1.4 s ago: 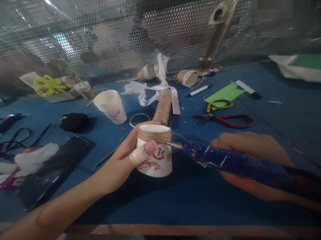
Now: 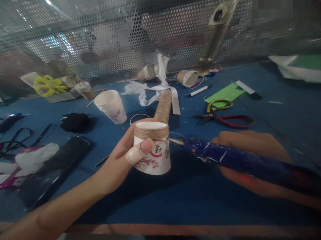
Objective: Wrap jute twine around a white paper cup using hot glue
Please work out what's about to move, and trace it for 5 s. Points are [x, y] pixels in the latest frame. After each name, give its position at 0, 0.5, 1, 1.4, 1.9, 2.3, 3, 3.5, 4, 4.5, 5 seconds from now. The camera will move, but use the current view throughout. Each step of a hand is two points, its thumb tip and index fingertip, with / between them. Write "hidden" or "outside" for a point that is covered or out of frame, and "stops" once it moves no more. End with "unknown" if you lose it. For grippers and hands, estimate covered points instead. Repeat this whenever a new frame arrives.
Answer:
white paper cup wrapped with jute twine: [152, 149] [150, 149] [151, 151] stops
blue hot glue gun: [242, 162] [241, 164] [241, 169] [241, 166] [241, 169] [240, 169] [239, 166] [240, 168] [240, 169] [239, 167] [237, 168]
left hand: [148, 136]/[156, 125] [144, 140]/[155, 123] [143, 140]/[159, 127] [144, 137]/[161, 130] [135, 141]/[159, 130] [138, 139]/[159, 128] [141, 141]/[158, 127] [141, 142]/[158, 130] [139, 141]/[159, 132] [139, 141]/[157, 131] [142, 142]/[159, 131]
right hand: [217, 157]/[225, 163] [221, 155]/[226, 164] [219, 158]/[231, 166] [220, 159]/[227, 165] [219, 158]/[234, 167] [221, 158]/[236, 168] [219, 159]/[233, 169] [220, 161]/[232, 167] [220, 159]/[232, 166] [220, 160]/[229, 168] [220, 159]/[228, 166]

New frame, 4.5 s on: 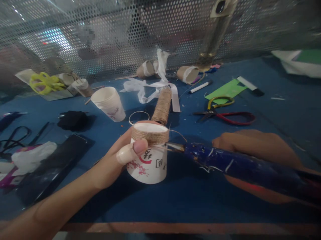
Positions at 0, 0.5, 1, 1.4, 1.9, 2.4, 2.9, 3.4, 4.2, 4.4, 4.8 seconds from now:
blue hot glue gun: [241, 165] [240, 166] [239, 167] [237, 167] [237, 167] [238, 168] [239, 166] [238, 168] [238, 167] [237, 166] [235, 164]
left hand: [137, 140]/[157, 129] [140, 141]/[158, 129] [143, 143]/[157, 131] [141, 141]/[157, 131] [142, 140]/[159, 131] [144, 140]/[159, 132] [143, 138]/[158, 130] [138, 135]/[162, 132] [141, 132]/[154, 131] [141, 128]/[159, 132] [143, 126]/[159, 127]
right hand: [222, 159]/[231, 166] [221, 157]/[230, 164] [223, 157]/[230, 166] [221, 158]/[228, 166] [219, 156]/[230, 168] [222, 159]/[229, 165] [223, 158]/[227, 164] [221, 157]/[230, 165] [221, 157]/[228, 165] [220, 155]/[228, 164] [218, 155]/[225, 163]

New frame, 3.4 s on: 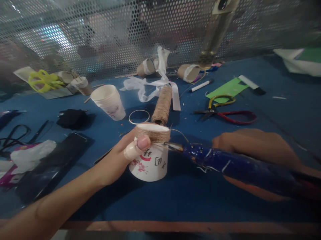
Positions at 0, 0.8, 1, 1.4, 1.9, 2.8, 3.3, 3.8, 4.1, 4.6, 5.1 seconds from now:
white paper cup wrapped with jute twine: [150, 152] [146, 157] [145, 154] [145, 153] [146, 152] [126, 129] [136, 146] [148, 152] [156, 154] [155, 154] [144, 161]
blue hot glue gun: [240, 167] [239, 167] [238, 165] [236, 163] [237, 164] [220, 155] [199, 142] [196, 140] [191, 143] stops
left hand: [139, 133]/[162, 131] [141, 130]/[154, 129] [142, 127]/[159, 130] [143, 124]/[160, 125] [149, 124]/[156, 120] [116, 102]/[129, 104] [125, 118]/[139, 112] [143, 142]/[152, 120] [161, 155]/[158, 121] [161, 157]/[161, 128] [144, 151]/[147, 127]
right hand: [222, 156]/[231, 165] [222, 156]/[229, 164] [221, 154]/[230, 163] [219, 154]/[226, 162] [220, 155]/[226, 163] [212, 150]/[210, 153] [198, 148]/[197, 132] [201, 142]/[203, 137] [195, 176]/[204, 167] [201, 164]/[209, 170] [193, 152]/[207, 162]

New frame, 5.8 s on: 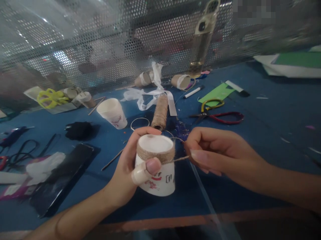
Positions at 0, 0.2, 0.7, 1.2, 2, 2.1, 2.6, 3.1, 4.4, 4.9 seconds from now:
white paper cup wrapped with jute twine: [155, 165] [157, 166] [159, 169] [163, 173] [172, 177] [171, 173] [169, 174] [168, 174] [133, 139] [147, 145]
blue hot glue gun: [185, 141] [185, 141] [185, 141] [185, 141] [185, 141] [185, 141] [185, 141] [185, 141] [204, 120] [223, 136]
left hand: [153, 157]/[157, 136] [155, 158]/[158, 136] [155, 168]/[160, 139] [159, 173]/[166, 142] [160, 161]/[172, 140] [159, 153]/[171, 136] [160, 151]/[172, 141] [161, 154]/[172, 145] [136, 141]/[141, 109] [141, 139]/[153, 123]
right hand: [185, 156]/[200, 160] [187, 156]/[199, 161] [180, 155]/[195, 161] [181, 159]/[193, 165] [185, 158]/[197, 163] [185, 158]/[198, 164] [184, 158]/[194, 165] [184, 159]/[194, 165] [201, 128]/[199, 120] [199, 142]/[208, 151]

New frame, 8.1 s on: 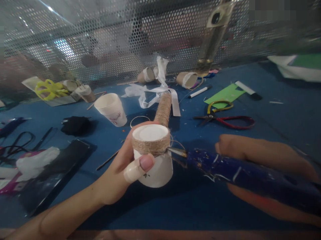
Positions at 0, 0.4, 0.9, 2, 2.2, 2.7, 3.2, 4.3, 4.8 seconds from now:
white paper cup wrapped with jute twine: [152, 155] [151, 157] [150, 156] [146, 158] [150, 155] [157, 157] [161, 162] [172, 175] [175, 180]
blue hot glue gun: [246, 175] [242, 165] [244, 166] [189, 176] stops
left hand: [142, 149]/[154, 127] [138, 151]/[151, 129] [135, 147]/[154, 127] [125, 153]/[147, 125] [140, 151]/[151, 126] [159, 156]/[159, 125] [166, 166]/[161, 133] [169, 173]/[174, 140] [170, 183]/[178, 139]
right hand: [218, 170]/[242, 176] [215, 162]/[238, 170] [218, 163]/[237, 169] [195, 182]/[186, 161] [192, 193]/[183, 171] [198, 165]/[198, 162] [197, 157]/[204, 165] [196, 159]/[200, 166] [194, 161]/[199, 167]

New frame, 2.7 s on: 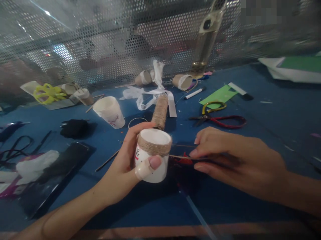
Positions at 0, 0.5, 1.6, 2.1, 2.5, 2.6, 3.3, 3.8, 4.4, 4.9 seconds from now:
white paper cup wrapped with jute twine: [153, 155] [156, 159] [166, 171] [169, 175] [167, 173] [167, 173] [168, 176] [168, 178] [152, 160] [128, 143]
left hand: [155, 155]/[154, 126] [161, 163]/[156, 133] [163, 169]/[169, 139] [164, 178]/[172, 138] [175, 192]/[172, 138] [175, 194]/[173, 141] [176, 203]/[175, 148] [177, 199]/[175, 145] [151, 160]/[154, 131] [136, 147]/[129, 117]
right hand: [190, 161]/[190, 159] [189, 154]/[196, 162] [188, 156]/[193, 162] [187, 158]/[191, 164] [188, 163]/[192, 168] [187, 162]/[191, 168] [187, 163]/[195, 170] [186, 165]/[193, 171] [184, 156]/[185, 157] [197, 156]/[188, 158]

